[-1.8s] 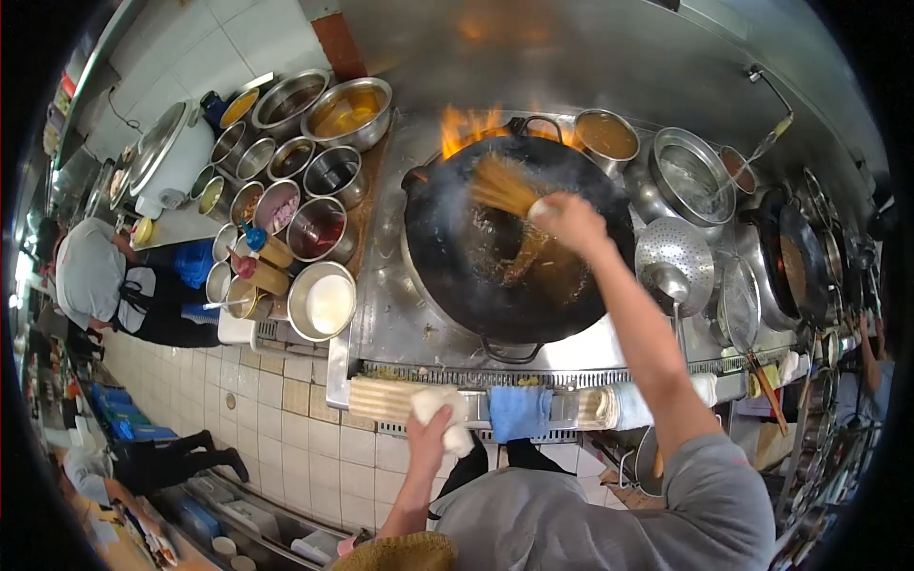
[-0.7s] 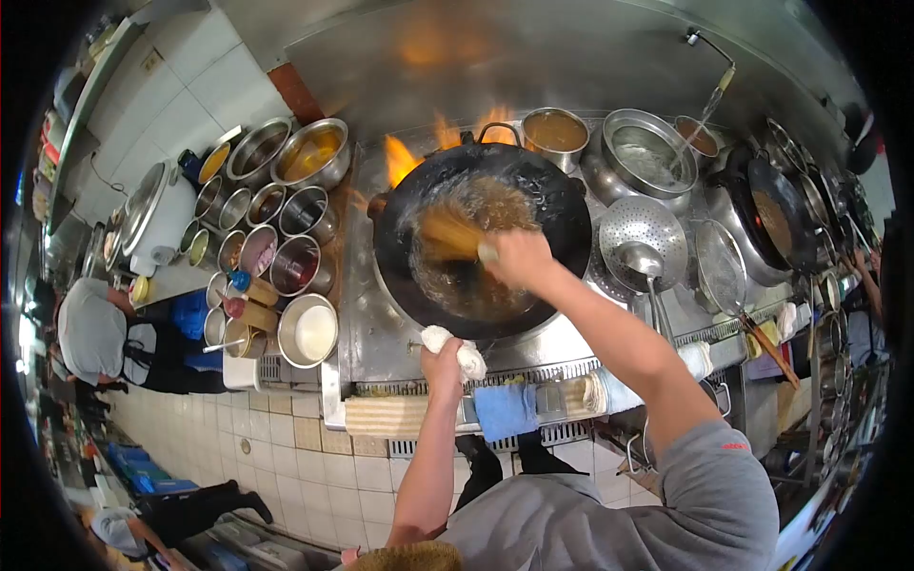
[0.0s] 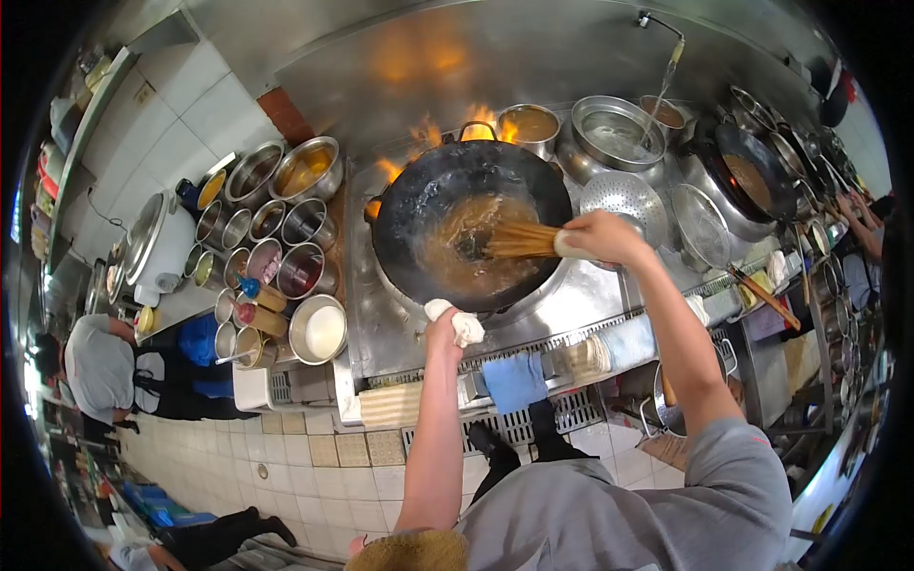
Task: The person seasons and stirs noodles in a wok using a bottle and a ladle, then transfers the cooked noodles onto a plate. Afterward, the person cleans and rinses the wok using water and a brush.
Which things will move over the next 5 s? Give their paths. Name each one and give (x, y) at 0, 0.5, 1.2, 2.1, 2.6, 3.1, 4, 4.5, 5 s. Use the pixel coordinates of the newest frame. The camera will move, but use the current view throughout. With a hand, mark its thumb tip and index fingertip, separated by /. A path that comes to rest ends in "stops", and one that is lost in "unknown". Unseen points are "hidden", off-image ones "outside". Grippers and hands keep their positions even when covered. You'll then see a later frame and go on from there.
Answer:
large black wok: (471, 227) (481, 247) (484, 250) (463, 239) (465, 252) (468, 232) stops
bamboo wok brush: (534, 240) (569, 284) (582, 266) (517, 274) (573, 259) (601, 307) stops
white cloth: (456, 321) (475, 363) (474, 389) (465, 401) (464, 393) (467, 332) (459, 429) (453, 412) (434, 458)
steel ladle with wooden handle: (633, 249) (633, 249) hidden hidden hidden (646, 285) (639, 176) (629, 248) (635, 157)
left hand: (456, 309)/(454, 307) (471, 350)/(472, 349) (471, 375)/(474, 375) (462, 388)/(481, 377) (461, 383)/(463, 375) (468, 317)/(467, 319) (460, 420)/(455, 410) (454, 398)/(449, 390) (436, 449)/(423, 442)
right hand: (573, 241)/(571, 233) (615, 331)/(612, 312) (619, 335)/(617, 306) (552, 363)/(557, 322) (607, 333)/(610, 306) (657, 363)/(666, 352) (668, 220)/(657, 213) (694, 331)/(669, 309) (637, 163)/(644, 167)

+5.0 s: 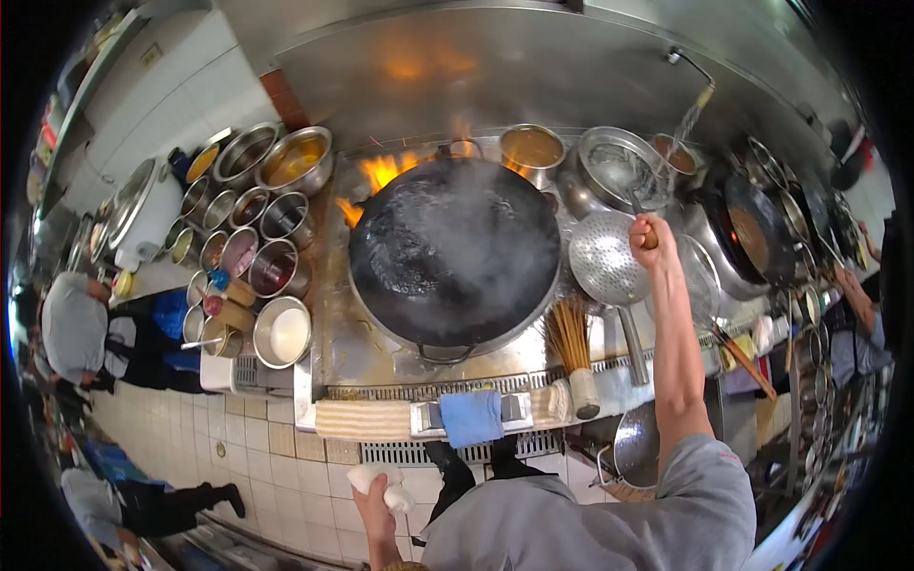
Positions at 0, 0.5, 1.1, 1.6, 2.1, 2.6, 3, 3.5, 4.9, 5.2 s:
bamboo wok brush: (574, 355) (574, 355) (574, 355) (574, 355) (574, 355) (574, 355) (574, 348) (554, 397) (420, 238) (432, 212)
white cloth: (380, 484) (389, 468) (379, 476) (375, 486) (395, 459) (393, 459) (403, 453) (397, 452) (343, 498) (343, 494)
steel ladle with wooden handle: (638, 204) (619, 145) (587, 133) (627, 209) (614, 289) (619, 337) (615, 331) stops
left hand: (382, 477)/(370, 466) (394, 461)/(380, 451) (384, 469)/(368, 460) (382, 480)/(365, 470) (405, 453)/(387, 434) (403, 454)/(386, 436) (413, 448)/(398, 429) (405, 447)/(393, 430) (345, 490)/(331, 480) (346, 485)/(334, 476)
right hand: (639, 214)/(646, 219) (626, 205)/(627, 203) (609, 171)/(615, 177) (654, 243)/(656, 248) (671, 388)/(642, 361) (614, 434)/(625, 404) (575, 394)/(601, 367) (565, 444)/(575, 417) (429, 275)/(440, 253) (429, 249)/(445, 235)

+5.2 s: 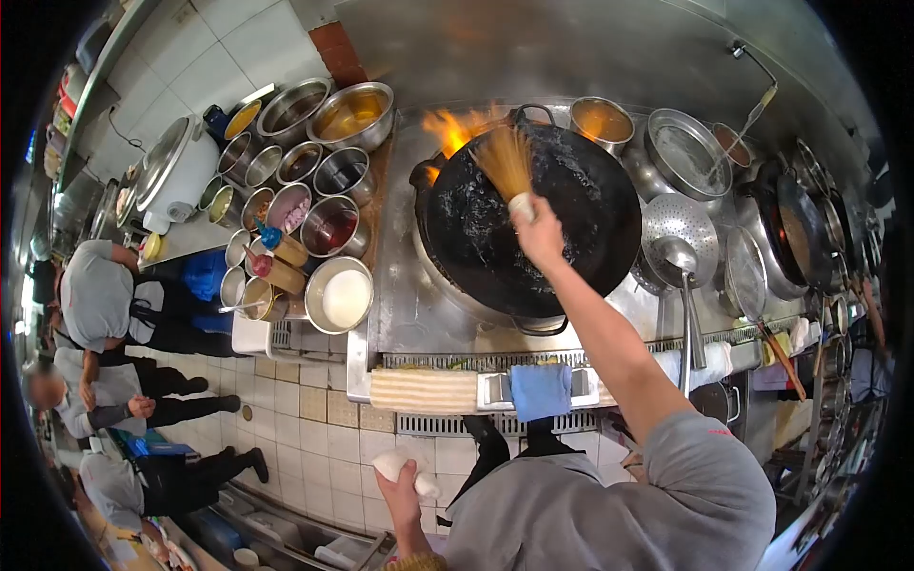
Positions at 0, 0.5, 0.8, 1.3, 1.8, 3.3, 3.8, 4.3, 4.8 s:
bamboo wok brush: (510, 176) (474, 232) (475, 244) (504, 243) (513, 232) (546, 220) (610, 220) (557, 248) (565, 244)
white cloth: (406, 473) (418, 458) (481, 405) (541, 334) (533, 332) (504, 328) stops
left hand: (411, 463)/(396, 453) (426, 449)/(414, 436) (487, 398)/(479, 384) (535, 314)/(533, 319) (535, 321)/(517, 317) (507, 316)/(490, 315) (502, 316)/(481, 315) stops
right hand: (516, 213)/(531, 200) (505, 263)/(512, 245) (517, 285)/(518, 256) (549, 282)/(547, 253) (559, 267)/(557, 244) (575, 241)/(577, 219) (635, 240)/(641, 232) (595, 277)/(596, 254) (602, 274)/(606, 261)

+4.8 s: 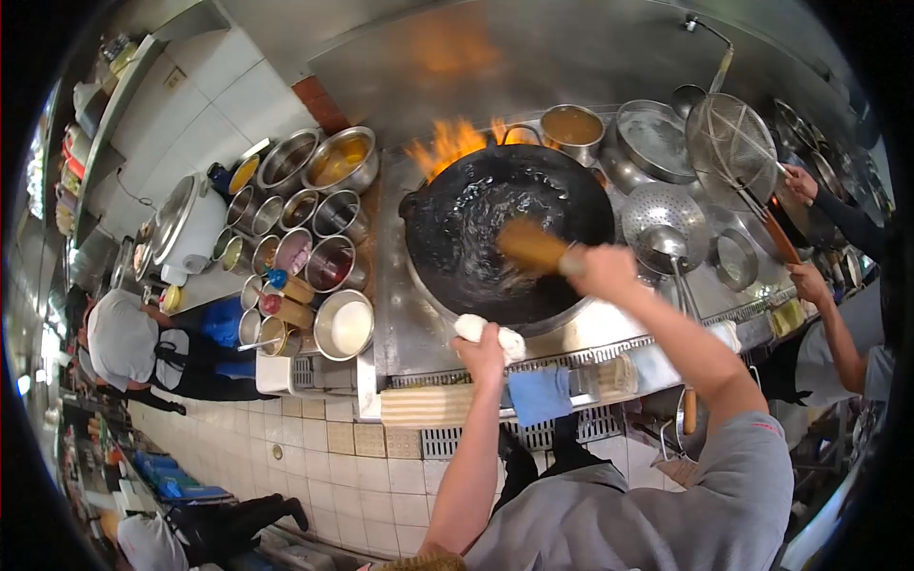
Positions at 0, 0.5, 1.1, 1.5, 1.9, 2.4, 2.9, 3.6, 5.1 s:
bamboo wok brush: (541, 250) (511, 280) (550, 253) (493, 274) (609, 207) (561, 336) (514, 307) (644, 332) (644, 332)
white cloth: (490, 335) (493, 337) (490, 337) (489, 336) (479, 339) (438, 333) (447, 406) (487, 342) (542, 387)
steel ladle with wooden handle: (680, 297) (680, 297) (680, 297) (680, 297) (680, 297) (680, 297) (680, 297) (680, 310) (727, 149)
left hand: (488, 326)/(470, 330) (490, 325)/(473, 329) (495, 324)/(475, 327) (500, 322)/(478, 327) (491, 333)/(482, 323) (469, 332)/(446, 320) (482, 403)/(454, 386) (503, 331)/(491, 325) (557, 419)/(537, 384)
right hand: (575, 271)/(579, 258) (558, 294)/(551, 270) (589, 264)/(589, 254) (541, 308)/(540, 298) (665, 261)/(668, 233) (608, 403)/(612, 376) (569, 373)/(580, 336) (683, 397)/(698, 375) (748, 156)/(755, 170)

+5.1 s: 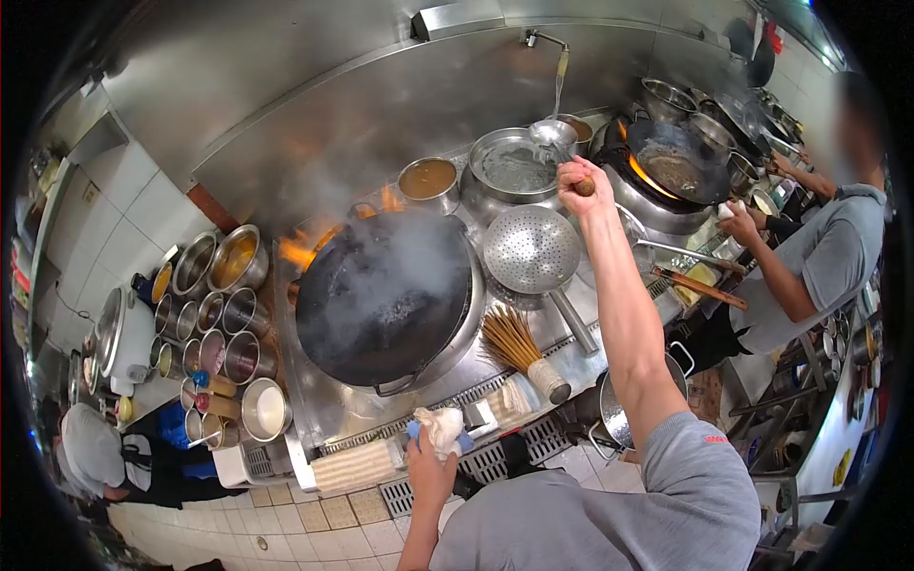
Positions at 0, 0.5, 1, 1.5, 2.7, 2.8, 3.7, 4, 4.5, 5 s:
steel ladle with wooden handle: (566, 154) (559, 160) (561, 162) (560, 159) (562, 163) (564, 164) (558, 183) (535, 212) (466, 308) (514, 216)
left hand: (453, 455)/(423, 428) (420, 504)/(402, 490) (426, 539)/(419, 537) (418, 533)/(413, 532) (419, 515)/(412, 513) (421, 516)/(413, 514) (425, 533)/(417, 530) (427, 541)/(419, 538) (427, 541)/(420, 538) (431, 543)/(426, 542)
right hand: (574, 155)/(584, 167) (566, 161)/(577, 172) (567, 162)/(578, 172) (567, 163)/(578, 172) (570, 170)/(581, 181) (571, 171)/(582, 181) (569, 194)/(569, 197) (565, 240)/(548, 235) (515, 343)/(486, 339) (530, 278)/(530, 273)

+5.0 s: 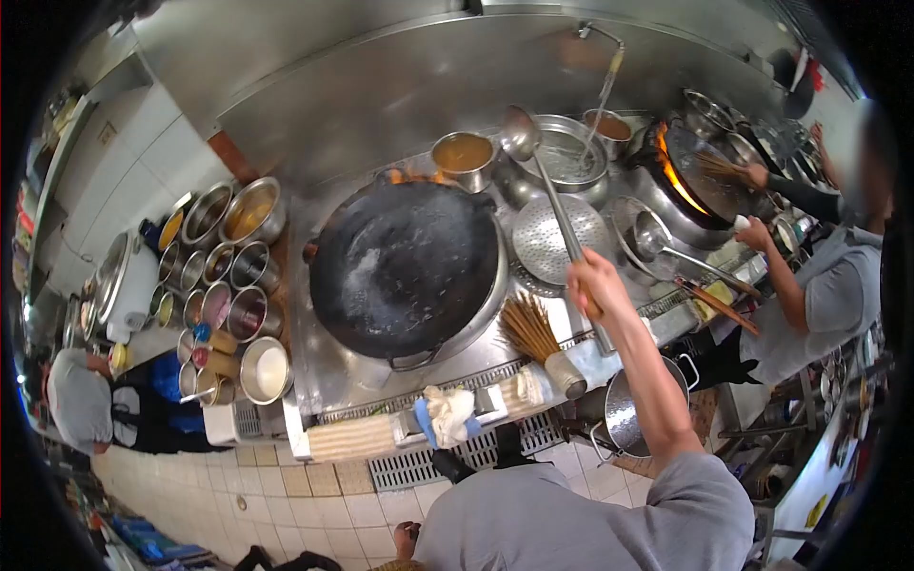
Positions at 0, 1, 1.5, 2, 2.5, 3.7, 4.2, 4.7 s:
steel ladle with wooden handle: (554, 203) (612, 156) (609, 155) (612, 156) (611, 164) (605, 168) (593, 184) (495, 255)
left hand: (418, 524)/(413, 522) (454, 483)/(450, 475) (524, 448)/(520, 416) stops
right hand: (570, 269)/(570, 263) (631, 164)/(640, 173) (640, 164)/(616, 161) (641, 166)/(617, 165) (640, 173)/(614, 170) (637, 180)/(615, 178) (632, 211)/(613, 207) (569, 289)/(528, 284)

